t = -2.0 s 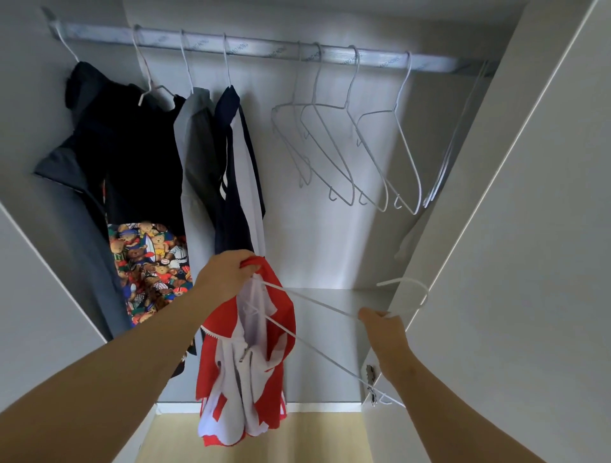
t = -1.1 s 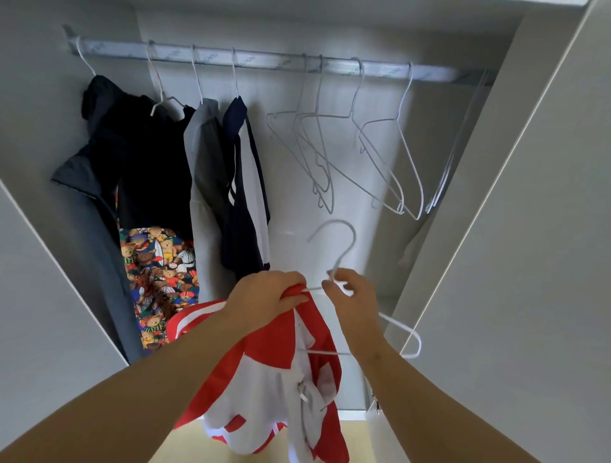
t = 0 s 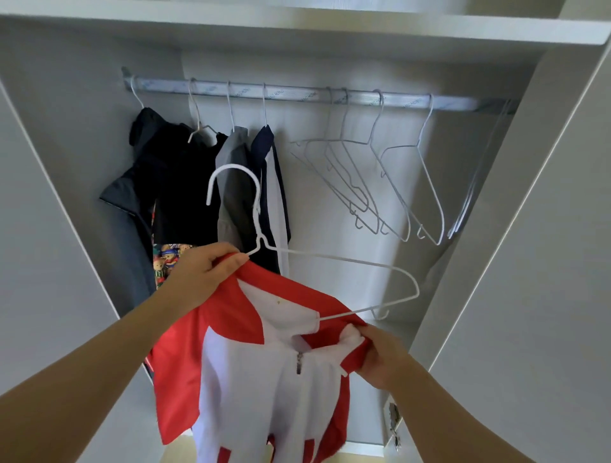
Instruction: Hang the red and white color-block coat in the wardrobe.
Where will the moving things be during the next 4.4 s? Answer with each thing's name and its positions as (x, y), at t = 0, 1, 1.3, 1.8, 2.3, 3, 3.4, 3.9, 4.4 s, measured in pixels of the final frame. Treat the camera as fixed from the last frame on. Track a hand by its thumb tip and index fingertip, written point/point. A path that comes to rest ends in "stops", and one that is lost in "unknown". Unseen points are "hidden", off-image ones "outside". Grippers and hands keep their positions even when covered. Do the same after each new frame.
red and white jacket: (258, 363) (267, 371) (269, 368) (261, 375) (266, 373) (285, 351) (296, 346) (319, 321) (344, 327)
white wire hanger: (277, 267) (251, 285) (245, 287) (241, 298) (264, 323) (280, 283) (294, 279) (324, 277) (378, 293)
left hand: (244, 255)/(249, 262) (245, 261)/(245, 279) (238, 263)/(227, 286) (237, 279)/(231, 296) (268, 309)/(257, 319) (286, 267)/(284, 275) (279, 284)/(276, 279) (307, 281)/(305, 275) (294, 266)/(303, 270)
right hand: (352, 333)/(341, 325) (350, 317)/(349, 323) (356, 316)/(355, 324) (367, 326)/(369, 329) (369, 282)/(370, 286) (341, 270)/(341, 292) (352, 264)/(350, 299) (346, 264)/(365, 295) (399, 295)/(400, 313)

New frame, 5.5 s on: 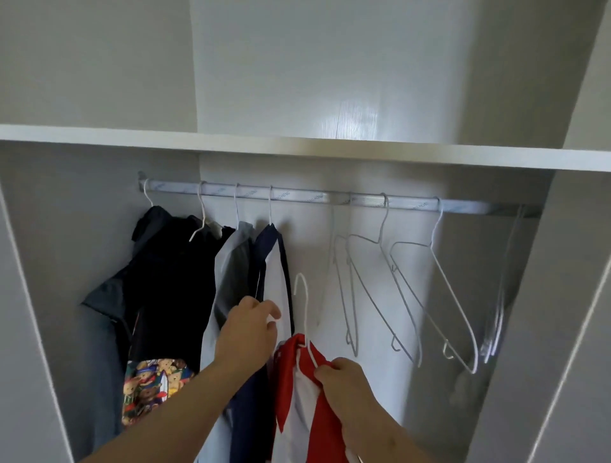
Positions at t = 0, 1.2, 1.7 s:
red and white jacket: (305, 406) (278, 304) (269, 312)
white wire hanger: (307, 348) (288, 230) (278, 228)
left hand: (269, 312)/(278, 305) (259, 250)/(265, 249) (294, 256)/(298, 254)
right hand: (315, 361)/(313, 370) (295, 246)/(297, 249) (314, 262)/(312, 261)

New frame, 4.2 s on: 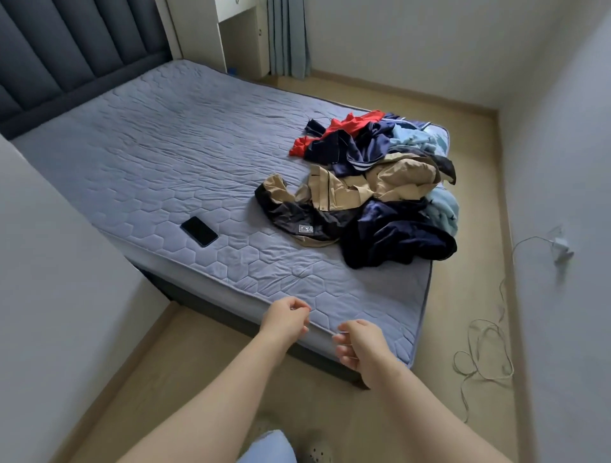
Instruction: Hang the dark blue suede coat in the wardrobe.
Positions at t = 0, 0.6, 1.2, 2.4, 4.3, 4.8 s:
dark blue suede top: (393, 236) (393, 236) (393, 236) (404, 227) hidden hidden
left hand: (304, 307)/(312, 309) (367, 239)/(374, 238) (387, 225)/(391, 226) (373, 207)/(373, 202) unknown
right hand: (342, 334)/(343, 329) (401, 258)/(400, 256) (423, 222)/(420, 223) (403, 200)/(400, 199) unknown

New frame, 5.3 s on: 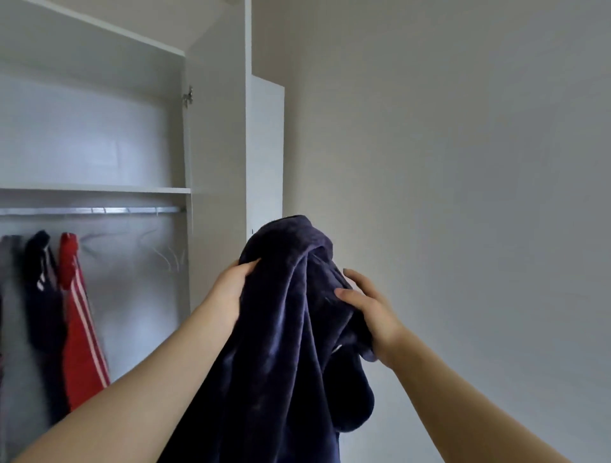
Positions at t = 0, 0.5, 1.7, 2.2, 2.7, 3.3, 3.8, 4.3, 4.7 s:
dark blue suede top: (282, 344) (233, 325) (218, 332) (213, 351) (151, 352) (48, 334) (52, 298) (53, 286) (45, 285)
white wire hanger with shoulder notches: hidden hidden hidden hidden hidden (86, 246) (86, 246) (85, 243) (74, 230)
left hand: (264, 258)/(269, 256) (197, 262)/(199, 253) (98, 269)/(104, 266) (87, 300)/(107, 292) (57, 281)/(72, 277) (22, 263)/(17, 266) (33, 252)/(34, 252) (30, 251)/(33, 252) (35, 252)/(37, 254)
right hand: (333, 292)/(334, 272) (270, 254)/(266, 250) (284, 238)/(275, 232) (259, 267)/(254, 262) (198, 290)/(197, 284) (108, 293)/(103, 291) (99, 254)/(92, 251) (90, 256)/(90, 248) (80, 242)/(76, 241)

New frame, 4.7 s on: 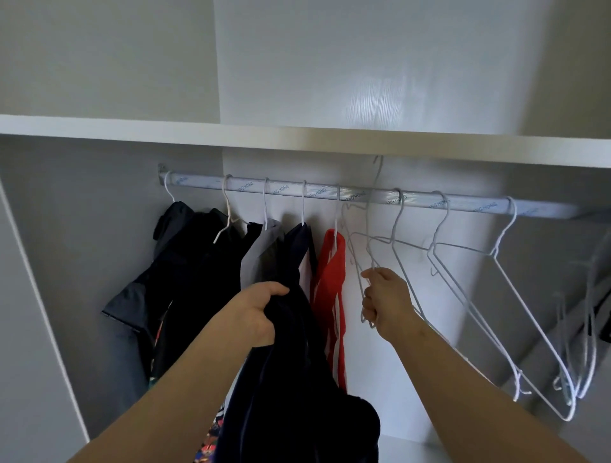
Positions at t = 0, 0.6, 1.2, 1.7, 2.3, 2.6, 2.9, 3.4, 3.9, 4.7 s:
dark blue suede top: (291, 391) (268, 443) outside outside outside outside outside outside outside outside
white wire hanger with shoulder notches: (363, 253) (345, 372) outside outside outside outside outside outside outside outside
left hand: (294, 296)/(296, 301) (299, 333)/(299, 339) outside outside outside outside outside outside outside outside
right hand: (368, 279)/(361, 279) (328, 399)/(326, 405) outside outside outside outside outside outside outside outside

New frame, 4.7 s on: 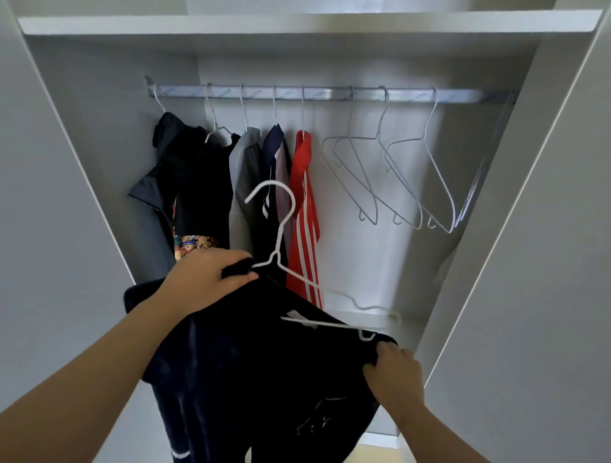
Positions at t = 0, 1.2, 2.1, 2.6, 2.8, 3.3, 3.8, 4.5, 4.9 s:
red and white jacket: (305, 229) (305, 229) (305, 229) (305, 229) (305, 229) (305, 229) (305, 229) (309, 229) (283, 172)
dark blue suede top: (267, 368) (317, 378) (320, 373) (323, 390) (313, 387) (341, 393) (375, 407) (361, 319) (336, 223)
white wire hanger with shoulder notches: (282, 289) (325, 309) (354, 310) (334, 316) (324, 302) (357, 325) (397, 347) (364, 277) (337, 163)
left hand: (253, 274)/(252, 263) (296, 304)/(291, 281) (257, 296)/(226, 294) (311, 298)/(292, 316) (301, 281)/(281, 301) (336, 302)/(314, 315) (335, 295)/(333, 306) (324, 216)/(326, 208) (314, 153)/(315, 146)
right hand: (371, 355)/(375, 356) (366, 312)/(378, 307) (393, 320)/(407, 317) (381, 322)/(388, 317) (419, 329)/(413, 324) (376, 319)/(398, 332) (417, 358)/(431, 362) (372, 285)/(366, 284) (345, 172)/(336, 169)

